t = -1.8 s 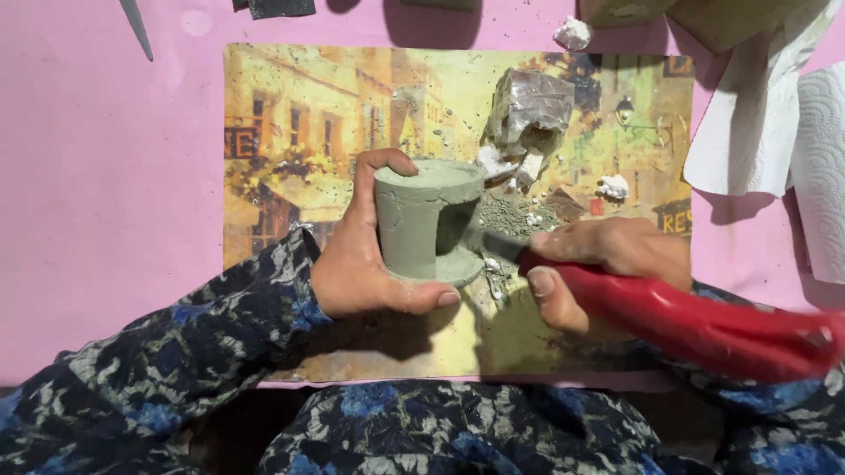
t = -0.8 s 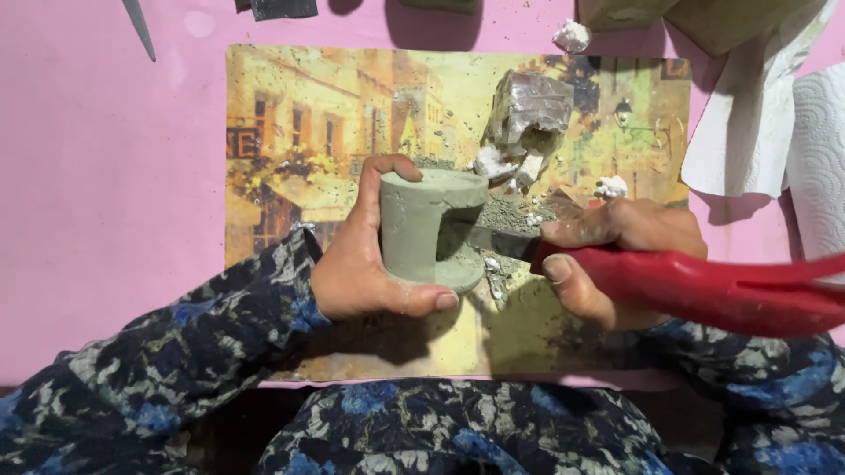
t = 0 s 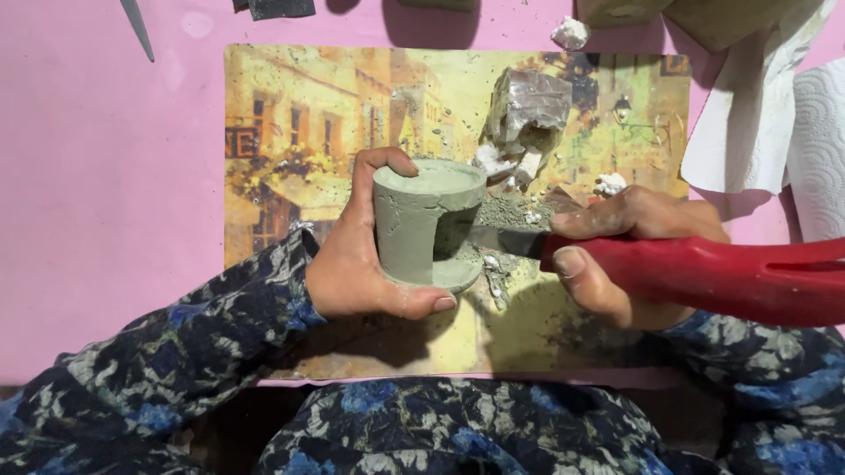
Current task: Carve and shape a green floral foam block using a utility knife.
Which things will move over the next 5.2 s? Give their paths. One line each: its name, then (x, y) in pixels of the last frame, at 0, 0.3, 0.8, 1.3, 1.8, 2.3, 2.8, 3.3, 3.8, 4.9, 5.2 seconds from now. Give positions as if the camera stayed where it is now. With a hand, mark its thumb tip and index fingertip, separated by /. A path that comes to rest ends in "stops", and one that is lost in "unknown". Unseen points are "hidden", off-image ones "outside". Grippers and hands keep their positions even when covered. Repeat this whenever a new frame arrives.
green cylindrical foam block: (428, 224) (431, 229) (428, 229) (432, 233) (436, 238) (440, 239) (440, 231) (437, 229) (431, 219) (428, 202) (411, 205)
red utility knife: (654, 268) (635, 262) (621, 270) (637, 314) (629, 318) (636, 292) (627, 305) (647, 281) (698, 260) (753, 225) (722, 226)
left hand: (442, 299)/(414, 168) (444, 299)/(415, 173) (437, 308)/(414, 174) (439, 314)/(416, 176) (439, 319)/(420, 181) (440, 311)/(422, 177) (442, 307)/(424, 173) (439, 306)/(418, 178) (413, 274)/(436, 147) (429, 229)/(434, 130) (388, 221)/(442, 153)
right hand: (559, 240)/(554, 272) (540, 247)/(546, 233) (538, 248)/(536, 264) (540, 274)/(554, 258) (524, 278)/(541, 260) (532, 269)/(550, 259) (527, 267)/(546, 259) (551, 253)/(564, 248) (677, 245)/(690, 228) (742, 192)/(736, 174) (698, 195)/(721, 172)

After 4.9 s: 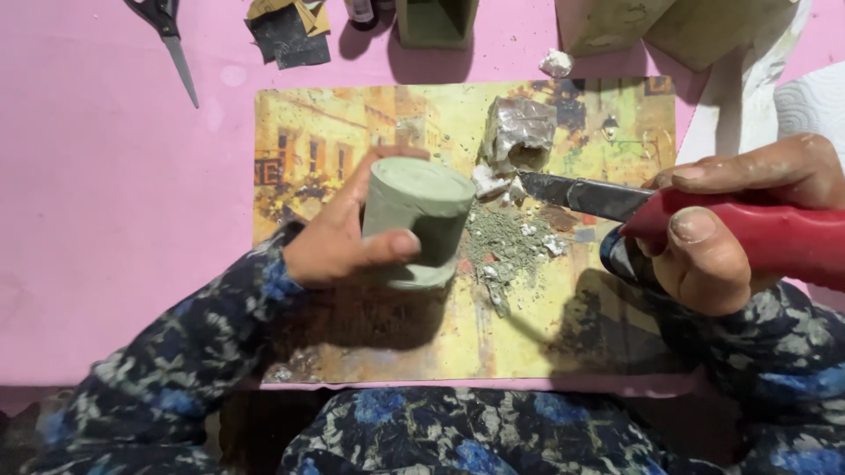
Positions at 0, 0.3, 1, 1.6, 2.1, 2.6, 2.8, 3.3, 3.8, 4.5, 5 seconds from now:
green cylindrical foam block: (416, 222) (400, 224) (407, 230) (395, 220) (391, 225) (404, 241) (411, 242) (412, 238) stops
red utility knife: (720, 231) (690, 233) (656, 225) (640, 200) (661, 242) (610, 304) (579, 337) (582, 303) (572, 302) (582, 323) (578, 287)
left hand: (414, 245)/(423, 157) (375, 238)/(431, 178) (387, 286)/(428, 163) (388, 281)/(403, 149) (385, 274)/(413, 156) (391, 294)/(420, 187) (416, 299)/(419, 191) (424, 252)/(417, 195) (420, 244)/(417, 193) (421, 241)/(416, 192) (417, 233)/(417, 191)
right hand: (702, 200)/(701, 185) (663, 205)/(686, 183) (568, 208)/(613, 164) (613, 242)/(597, 168) (621, 233)/(627, 219) (545, 299)/(521, 277) (509, 298)/(486, 263) (497, 253)/(486, 235) (495, 256)/(482, 233) (498, 269)/(481, 244) (498, 242)/(488, 217)

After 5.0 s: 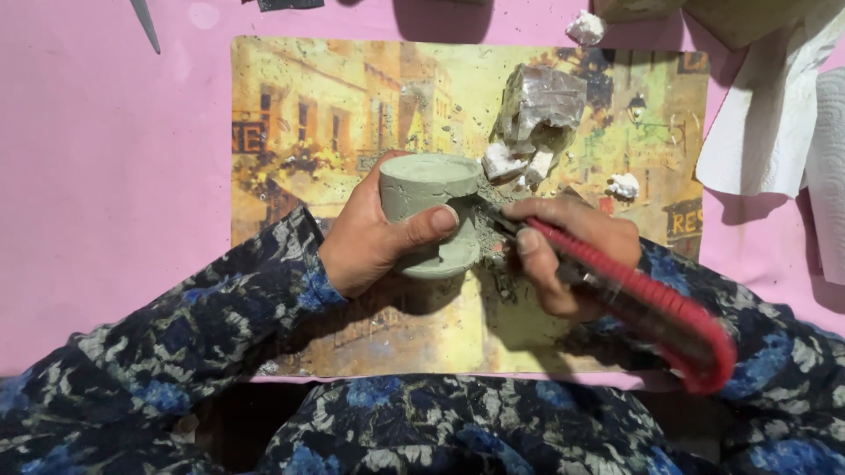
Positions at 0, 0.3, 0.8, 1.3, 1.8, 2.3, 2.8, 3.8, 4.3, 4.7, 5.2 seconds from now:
green cylindrical foam block: (430, 215) (430, 212) (427, 212) (425, 211) (426, 220) (429, 215) (427, 224) (434, 225) (435, 234) (434, 230) (445, 243)
red utility knife: (610, 280) (590, 285) (589, 286) (595, 262) (596, 308) (590, 278) (593, 293) (602, 260) (626, 285) (605, 283) (604, 308)
left hand: (444, 216)/(437, 169) (440, 211)/(433, 164) (439, 205)/(438, 163) (438, 203)/(452, 173) (434, 205)/(448, 178) (428, 178)/(462, 196) (423, 156)/(471, 211) (441, 162)/(478, 217) (444, 175)/(473, 224) (441, 175)/(471, 221) (453, 192)/(468, 222)
right hand: (526, 229)/(516, 201) (510, 226)/(500, 201) (519, 233)/(510, 202) (514, 225)/(500, 200) (506, 258)/(489, 232) (502, 233)/(490, 213) (507, 262)/(490, 230) (498, 239)/(489, 209) (512, 248)/(500, 223) (506, 252)/(494, 227) (515, 268)/(484, 237)

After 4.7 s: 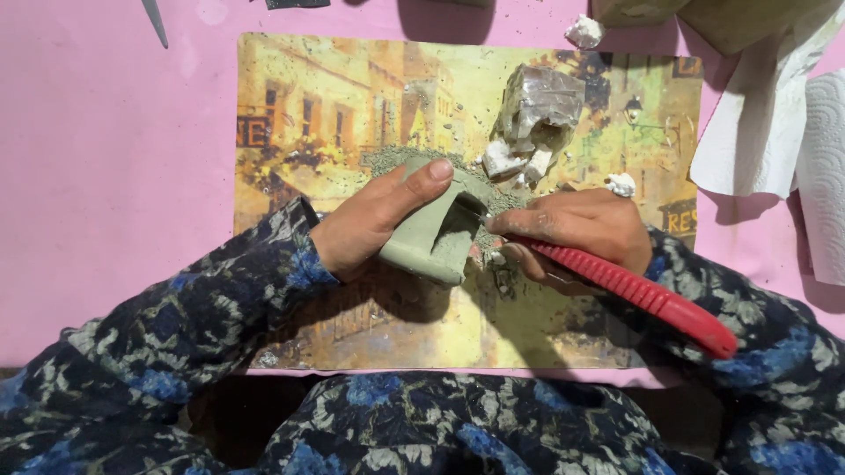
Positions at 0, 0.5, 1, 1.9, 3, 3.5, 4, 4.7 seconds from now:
green cylindrical foam block: (436, 223) (446, 237) (451, 248) (440, 226) (442, 215) (439, 209) stops
red utility knife: (607, 277) (606, 303) (623, 328) (634, 337) (627, 299) (611, 291) (630, 299) (628, 275)
left hand: (444, 167)/(472, 214) (455, 185)/(469, 216) (463, 195)/(463, 218) (433, 175)/(450, 190) (442, 206)/(449, 166) (441, 201)/(445, 162) (439, 199)/(444, 161) (439, 193)/(444, 163)
right hand: (508, 246)/(497, 221) (516, 262)/(486, 231) (539, 283)/(505, 242) (521, 279)/(507, 258) (534, 231)/(524, 216) (539, 246)/(520, 224) (535, 227)/(523, 215) (530, 220)/(513, 209)

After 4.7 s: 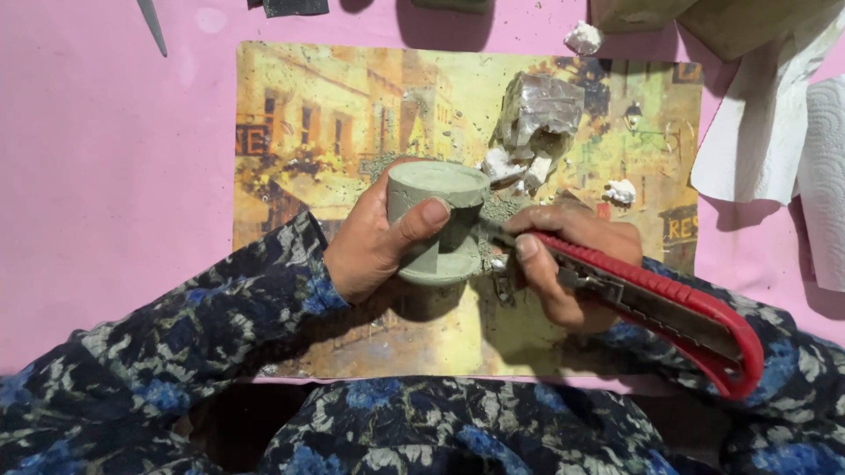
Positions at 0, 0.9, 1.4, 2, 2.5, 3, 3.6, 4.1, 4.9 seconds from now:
red utility knife: (627, 293) (616, 300) (621, 310) (618, 308) (620, 310) (612, 304) (623, 304) (625, 298) (614, 293)
left hand: (440, 212)/(446, 179) (441, 219)/(449, 177) (440, 224)/(450, 176) (445, 241)/(450, 170) (444, 236)/(448, 167) (441, 235)/(446, 163) (440, 234)/(447, 161) (436, 229)/(449, 163) (430, 218)/(449, 160)

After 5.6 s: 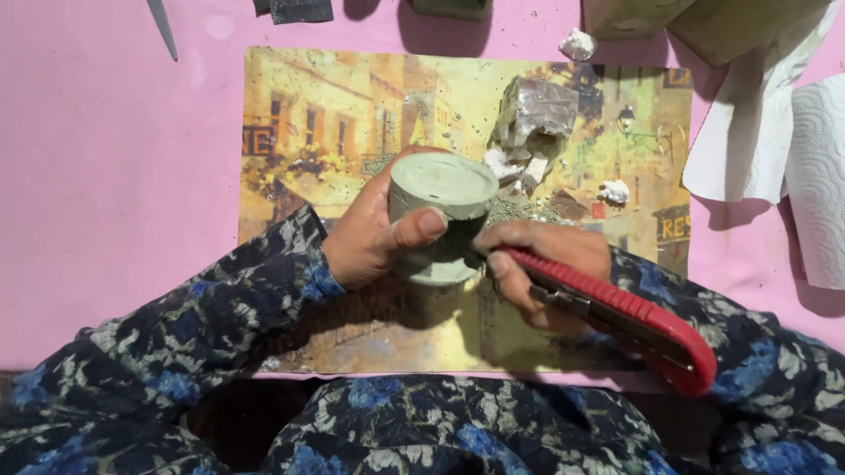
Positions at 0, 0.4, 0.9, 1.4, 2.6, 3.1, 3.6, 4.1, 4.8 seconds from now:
green cylindrical foam block: (441, 218) (446, 222) (432, 202) (456, 211) (429, 225) (437, 201) (433, 186) (433, 190) (464, 202)
red utility knife: (601, 303) (617, 292) (668, 297) (683, 247) (705, 239) (700, 252) (648, 174) (556, 181) (588, 188)
left hand: (435, 221)/(452, 166) (443, 225)/(456, 171) (444, 250)/(439, 145) (449, 267)/(481, 166) (402, 203)/(465, 203) (409, 240)/(444, 146) (401, 201)/(434, 141) (385, 148)/(442, 149) (419, 205)/(457, 156)
right hand: (503, 247)/(491, 232) (514, 239)/(504, 225) (579, 228)/(572, 213) (592, 176)/(585, 168) (589, 213)/(580, 207) (582, 207)/(579, 203) (571, 194)/(584, 200) (568, 226)/(596, 223) (477, 272)/(522, 138)

